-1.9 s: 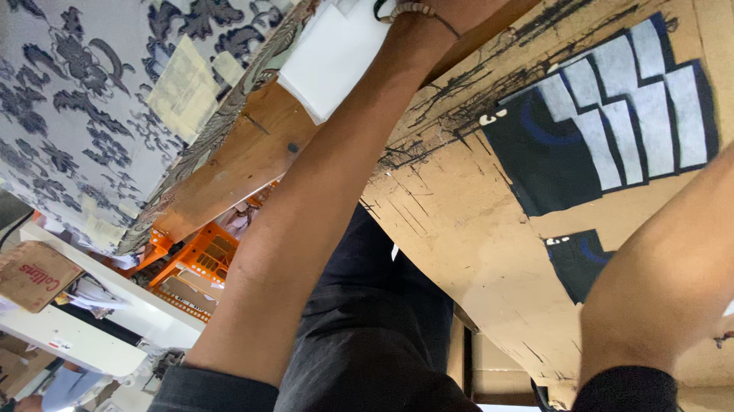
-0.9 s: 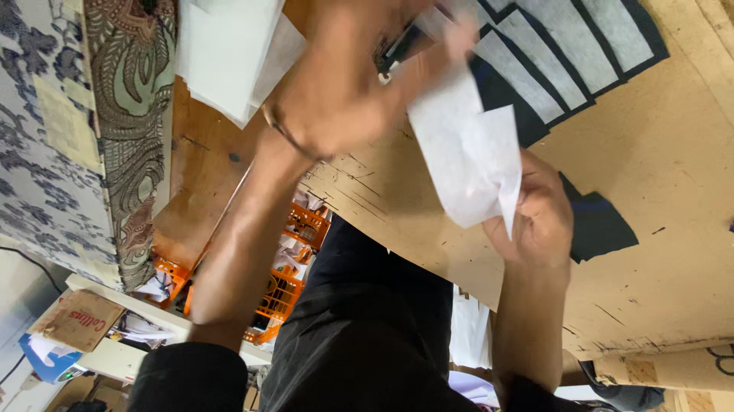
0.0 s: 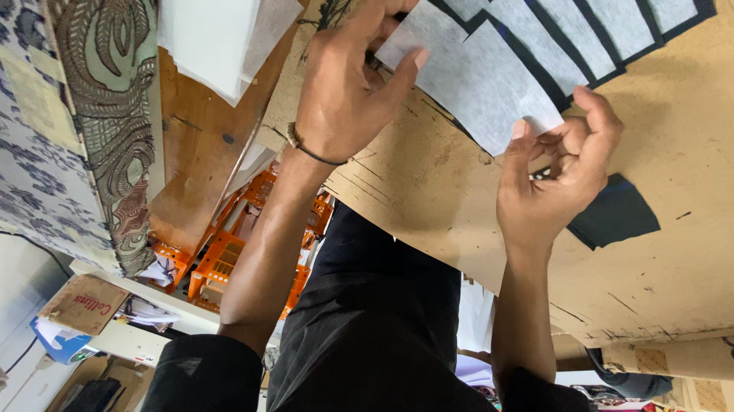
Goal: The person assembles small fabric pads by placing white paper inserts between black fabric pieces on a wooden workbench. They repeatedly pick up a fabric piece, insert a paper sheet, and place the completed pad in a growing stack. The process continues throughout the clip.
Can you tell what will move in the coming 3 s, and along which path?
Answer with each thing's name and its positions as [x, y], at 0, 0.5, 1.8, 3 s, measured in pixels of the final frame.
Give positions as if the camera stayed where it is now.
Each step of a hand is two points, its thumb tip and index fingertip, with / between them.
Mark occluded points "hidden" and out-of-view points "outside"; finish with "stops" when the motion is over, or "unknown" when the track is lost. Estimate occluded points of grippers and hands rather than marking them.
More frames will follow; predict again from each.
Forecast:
white notched paper insert: [476, 80] [490, 72] stops
black fabric piece with blue arc: [611, 214] [611, 214] [594, 219] [463, 100]
left hand: [421, 51]/outside [415, 47]/[386, 40] [575, 243]/[569, 216] [402, 59]/[388, 34]
right hand: [518, 123]/[570, 100] [533, 115]/[590, 97] [563, 238]/[567, 242] [499, 151]/[547, 119]

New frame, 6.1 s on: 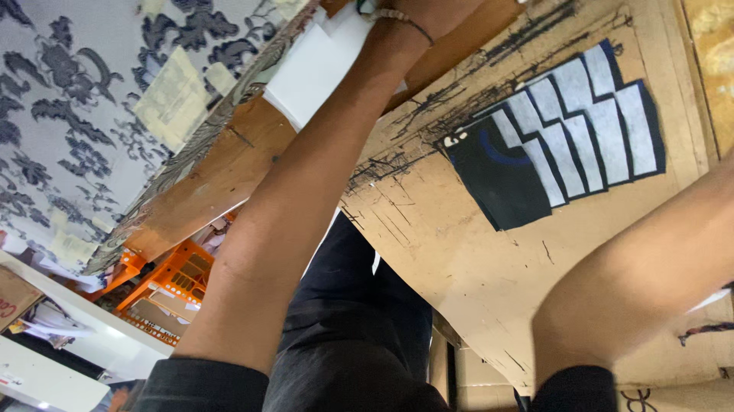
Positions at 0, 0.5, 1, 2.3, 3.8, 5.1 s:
white notched paper insert: hidden [525, 185] [507, 256] [498, 193] [505, 198] [505, 198]
stack of black fabric pieces: hidden hidden hidden hidden outside [577, 263]

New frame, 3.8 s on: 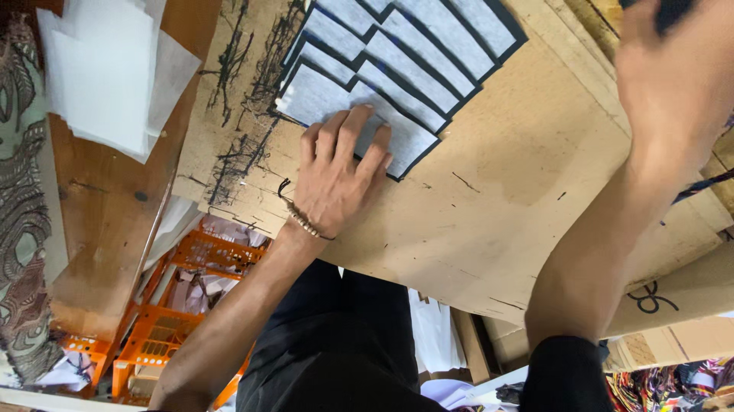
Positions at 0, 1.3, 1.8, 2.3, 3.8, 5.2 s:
stack of black fabric pieces: [671, 14] [499, 170] [496, 171] [483, 228] stops
black fabric piece with blue arc: hidden hidden hidden hidden [492, 254] [342, 135]
left hand: [385, 156]/[385, 126] [374, 156]/[372, 126] [371, 155]/[368, 127] [373, 157]/[371, 130] [508, 289]/[502, 239] [308, 119]/[284, 91]
right hand: [655, 32]/[668, 16] [462, 196]/[482, 165] [472, 197]/[489, 175] [466, 242]/[477, 223] [490, 263]/[496, 258] [386, 171]/[407, 148]

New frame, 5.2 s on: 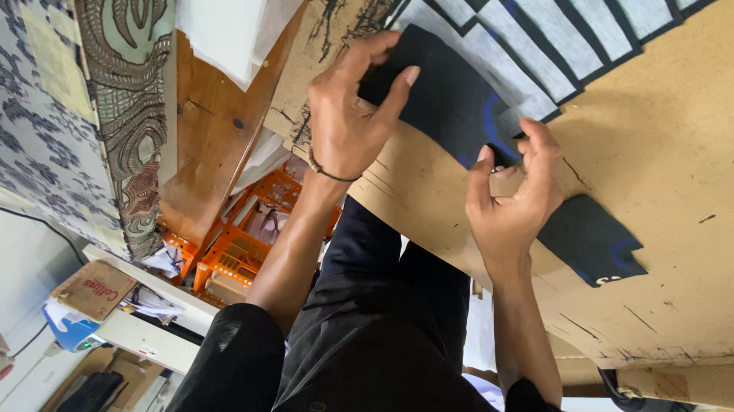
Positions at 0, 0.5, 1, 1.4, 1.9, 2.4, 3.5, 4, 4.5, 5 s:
black fabric piece with blue arc: [445, 97] [441, 81] [441, 81] [441, 81] [441, 81] [441, 81] hidden hidden hidden hidden
white notched paper insert: hidden hidden hidden hidden [339, 112] [429, 156] [456, 101] stops
left hand: [411, 71]/[393, 33] [308, 19]/outside [240, 6]/outside [217, 18]/[215, 21] [317, 127]/[308, 126] [374, 157]/[354, 100] [416, 74]/[396, 33] [412, 70]/[390, 30] [461, 146]/[457, 120] [420, 136]/[443, 105]
right hand: [485, 149]/[521, 126] [507, 151]/[545, 132] [504, 142]/[529, 125] [507, 145]/[529, 132] [412, 170]/[438, 121] [455, 178]/[485, 171] [488, 165]/[532, 144] [494, 177]/[538, 155] [558, 249]/[582, 239] [573, 243]/[580, 238]

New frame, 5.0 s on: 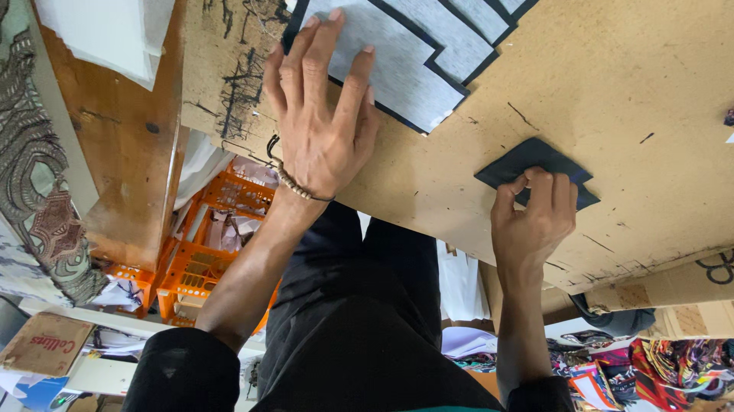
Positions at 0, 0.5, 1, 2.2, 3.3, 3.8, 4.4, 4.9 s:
black fabric piece with blue arc: hidden [533, 166] [536, 173] [553, 191] [357, 148] [333, 66] [327, 60] [327, 60]
left hand: [352, 97]/[366, 56] [347, 97]/[363, 51] [507, 204]/[522, 171] [502, 172]/[513, 165] [336, 138]/[361, 125] [299, 42]/outside [265, 13]/outside unknown
right hand: [522, 178]/[527, 171] [520, 178]/[526, 170] [541, 193]/[543, 183] [579, 214]/[577, 213] [398, 173]/[403, 156] [410, 130]/[435, 95] [438, 128]/[469, 97] [445, 128]/[465, 110]

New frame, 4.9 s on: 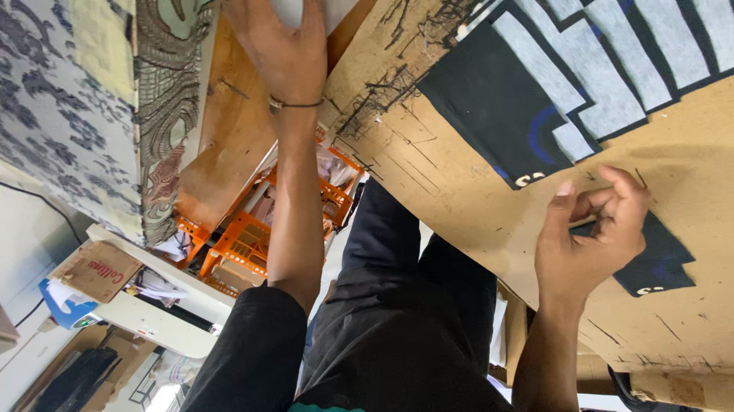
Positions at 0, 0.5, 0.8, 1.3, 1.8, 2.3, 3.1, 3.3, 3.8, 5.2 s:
white notched paper insert: hidden hidden [373, 69] [515, 166] [504, 140] [503, 119] stops
black fabric piece with blue arc: hidden hidden hidden hidden hidden hidden hidden hidden [641, 253] [599, 249]
right hand: [566, 189]/[596, 177] [570, 189]/[595, 181] [524, 194]/[561, 163] [544, 217]/[554, 203] [533, 209]/[531, 197] [526, 175]/[523, 204] [577, 220]/[583, 231] [622, 263]/[649, 263] [626, 262]/[632, 258] [568, 273]/[598, 246]

